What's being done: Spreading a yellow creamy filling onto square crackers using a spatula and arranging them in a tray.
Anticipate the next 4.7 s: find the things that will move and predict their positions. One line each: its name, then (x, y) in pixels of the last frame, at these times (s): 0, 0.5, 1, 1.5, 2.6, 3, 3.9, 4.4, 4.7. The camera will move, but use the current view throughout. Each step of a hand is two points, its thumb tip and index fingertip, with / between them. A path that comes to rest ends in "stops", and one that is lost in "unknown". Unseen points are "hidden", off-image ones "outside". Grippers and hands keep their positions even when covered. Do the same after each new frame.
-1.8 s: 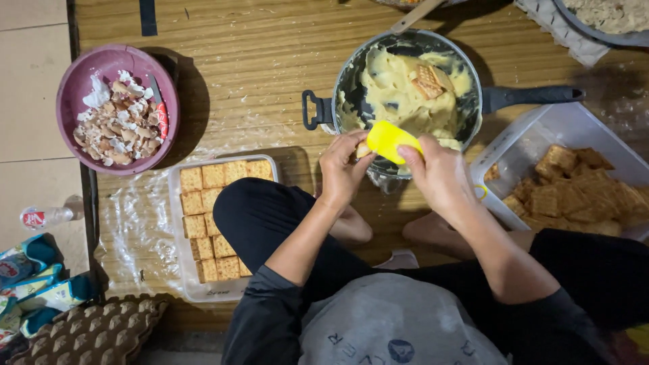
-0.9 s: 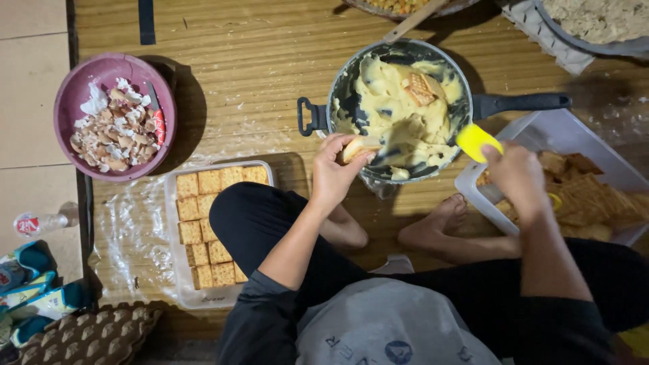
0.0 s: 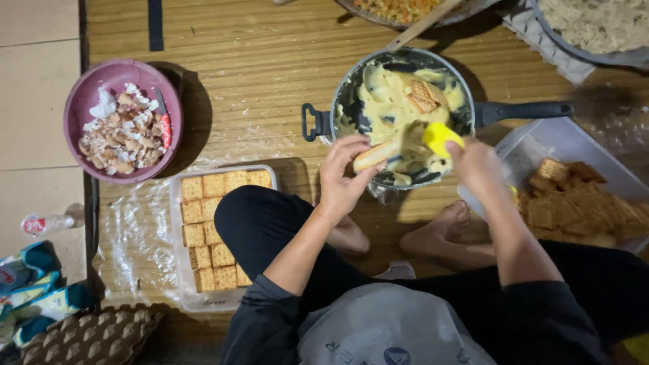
yellow spatula: (447, 143) (496, 157) (419, 142) (419, 141) (474, 157) (444, 158) (490, 133) (562, 123) (552, 135)
cream-filled cracker sandwich: (376, 156) (342, 150) (363, 148) (372, 147) (151, 213) (226, 265) (204, 248) stops
left hand: (382, 162)/(369, 148) (353, 158)/(339, 134) (372, 159)/(363, 141) (373, 156)/(367, 142) (145, 223)/(151, 219) (222, 268)/(224, 269) (196, 256)/(200, 252) (395, 80)/(406, 70) (437, 90)/(440, 84)
right hand: (449, 145)/(460, 152) (500, 159)/(509, 173) (422, 148)/(435, 149) (416, 146)/(433, 153) (481, 161)/(485, 177) (452, 163)/(448, 163) (505, 142)/(507, 142) (572, 134)/(565, 147) (561, 144)/(557, 157)

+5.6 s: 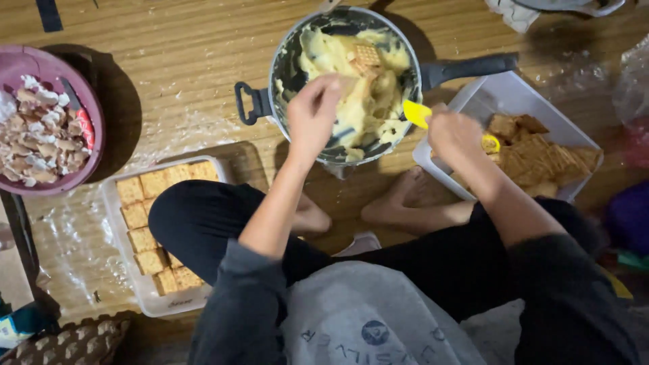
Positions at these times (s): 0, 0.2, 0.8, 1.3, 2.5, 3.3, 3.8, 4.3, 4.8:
yellow spatula: (422, 117) (408, 118) (354, 164) (307, 154) (329, 133) (292, 120) (275, 108) (275, 135) (265, 168)
square cracker: (343, 86) (296, 133) (274, 123) (266, 126) (250, 128) (234, 130) (229, 126) (281, 122) (288, 128)
left hand: (341, 85)/(343, 84) (282, 138)/(261, 122) (252, 138)/(248, 127) (238, 139)/(243, 131) (210, 148)/(216, 145) (192, 143)/(200, 132) (195, 145)/(198, 138) (245, 140)/(249, 136) (247, 146)/(253, 138)
right hand: (432, 119)/(442, 123) (421, 108)/(429, 110) (368, 158)/(378, 161) (334, 140)/(337, 149) (360, 142)/(366, 140) (305, 120)/(309, 124) (297, 105)/(299, 106) (316, 128)/(314, 118) (320, 145)/(317, 136)

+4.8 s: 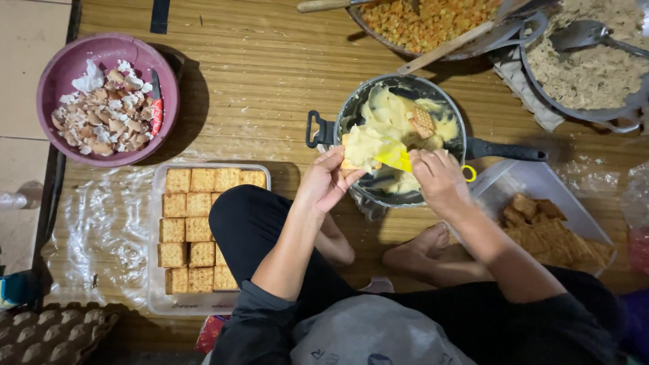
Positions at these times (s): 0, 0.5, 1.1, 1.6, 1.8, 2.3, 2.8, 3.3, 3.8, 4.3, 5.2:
yellow spatula: (400, 159) (386, 156) (400, 154) (391, 181) stops
square cracker: (360, 150) (360, 148) (362, 156) (347, 145) (346, 146) (348, 152) (363, 153) (368, 155) (370, 161) (370, 164) (352, 158)
square cracker: (423, 121) (423, 121) (423, 121) (423, 121) (423, 121) (433, 105) (392, 161) (372, 155) (376, 161) (375, 162) (355, 157)
left hand: (339, 152)/(345, 147) (340, 150)/(348, 144) (342, 154)/(352, 148) (326, 148)/(335, 141) (323, 147)/(334, 140) (322, 152)/(332, 145) (325, 136)/(358, 142) (376, 165)/(364, 147) (377, 166)/(364, 145) (376, 163)/(364, 149) (356, 154)/(349, 154)
right hand: (412, 162)/(410, 154) (399, 168)/(397, 156) (413, 159)/(410, 148) (405, 179)/(400, 170) (427, 133)/(428, 128) (439, 113)/(439, 117) (404, 161)/(404, 154) (382, 161)/(393, 152) (374, 176)/(384, 157) (380, 172)/(386, 162) (405, 168)/(406, 165)

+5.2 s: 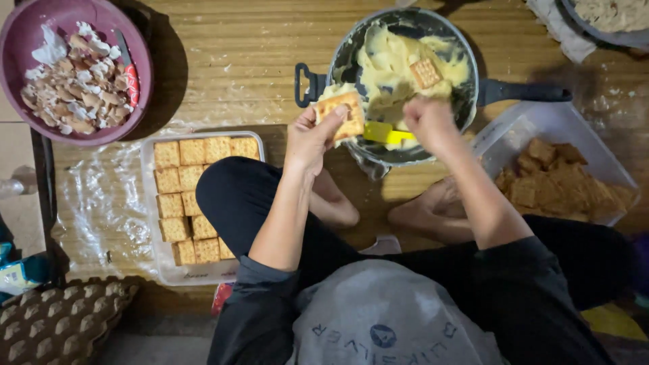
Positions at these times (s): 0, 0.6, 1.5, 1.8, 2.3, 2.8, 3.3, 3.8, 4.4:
yellow spatula: (391, 135) (383, 137) (395, 130) (399, 125) (414, 116) (419, 113) (403, 117) (405, 118) (418, 114)
square cracker: (339, 117) (342, 125) (354, 128) (358, 130) (368, 124) (371, 121) (356, 122) (358, 124) (369, 120)
square cracker: (341, 116) (344, 124) (356, 130) (361, 132) (373, 128) (376, 125) (360, 127) (362, 128) (374, 125)
left hand: (342, 112)/(335, 112) (351, 119)/(341, 116) (366, 130)/(360, 108) (368, 130)/(364, 110) (376, 129)/(373, 113) (375, 125)/(373, 108) (372, 130)/(361, 108) (374, 129)/(365, 112) (381, 130)/(372, 112)
right hand: (406, 120)/(407, 116) (395, 141)/(396, 143) (393, 136)/(409, 140) (398, 132)/(413, 137) (410, 123)/(425, 130) (412, 121)/(426, 130) (397, 125)/(412, 135) (400, 126)/(413, 135) (418, 122)/(427, 129)

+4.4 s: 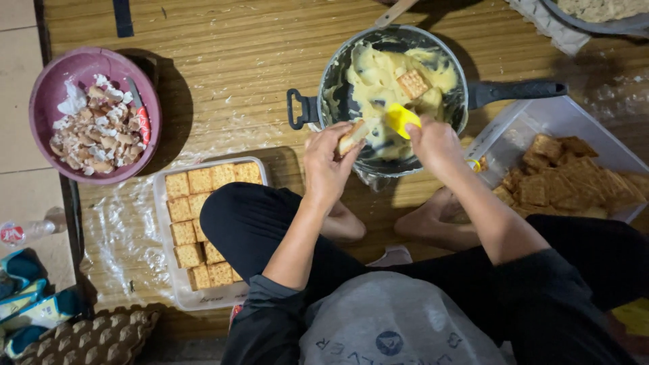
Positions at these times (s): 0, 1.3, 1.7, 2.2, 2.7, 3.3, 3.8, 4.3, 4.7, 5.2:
yellow spatula: (407, 123) (398, 137) (409, 129) (397, 140) (399, 142) (404, 137) (454, 150) (389, 149) (423, 133) (475, 147)
square cracker: (351, 136) (355, 147) (362, 140) (361, 143) (360, 146) (367, 144) (348, 140) (356, 149) (367, 144) (358, 146)
square cracker: (355, 140) (358, 151) (366, 144) (362, 146) (362, 149) (370, 148) (348, 141) (358, 152) (370, 150) (356, 149)
left hand: (364, 144)/(352, 128) (373, 148)/(364, 132) (375, 146)/(367, 131) (381, 154)/(364, 125) (375, 149)/(366, 133) (376, 150)/(372, 134) (360, 138)/(345, 127) (371, 151)/(365, 135) (380, 151)/(369, 137) (364, 154)/(353, 133)
right hand: (409, 130)/(420, 135) (399, 144)/(414, 146) (409, 136)/(423, 143) (398, 144)/(413, 150) (400, 146)/(414, 152) (407, 143)/(417, 145) (459, 149)/(462, 157) (395, 153)/(409, 153) (424, 139)/(434, 142) (476, 151)/(487, 156)

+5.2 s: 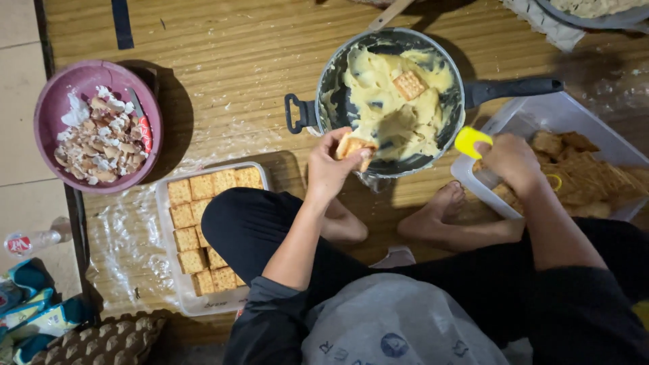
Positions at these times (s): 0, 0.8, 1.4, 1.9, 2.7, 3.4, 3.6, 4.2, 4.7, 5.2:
yellow spatula: (477, 145) (387, 146) (398, 142) (454, 138) (388, 144) (453, 135) (467, 146) (393, 141) (397, 142) (455, 135)
left hand: (362, 156)/(351, 135) (371, 154)/(361, 138) (374, 157)/(366, 142) (358, 144)/(344, 132) (366, 151)/(359, 138) (369, 151)/(353, 138) (377, 154)/(357, 132) (374, 151)/(363, 137) (374, 149)/(366, 137) (373, 148)/(359, 134)
right hand: (477, 149)/(489, 154) (386, 151)/(403, 155) (398, 146)/(411, 150) (459, 142)/(461, 148) (389, 148)/(407, 150) (459, 137)/(464, 139) (469, 146)/(474, 151) (392, 144)/(408, 150) (396, 144)/(412, 151) (458, 138)/(464, 148)

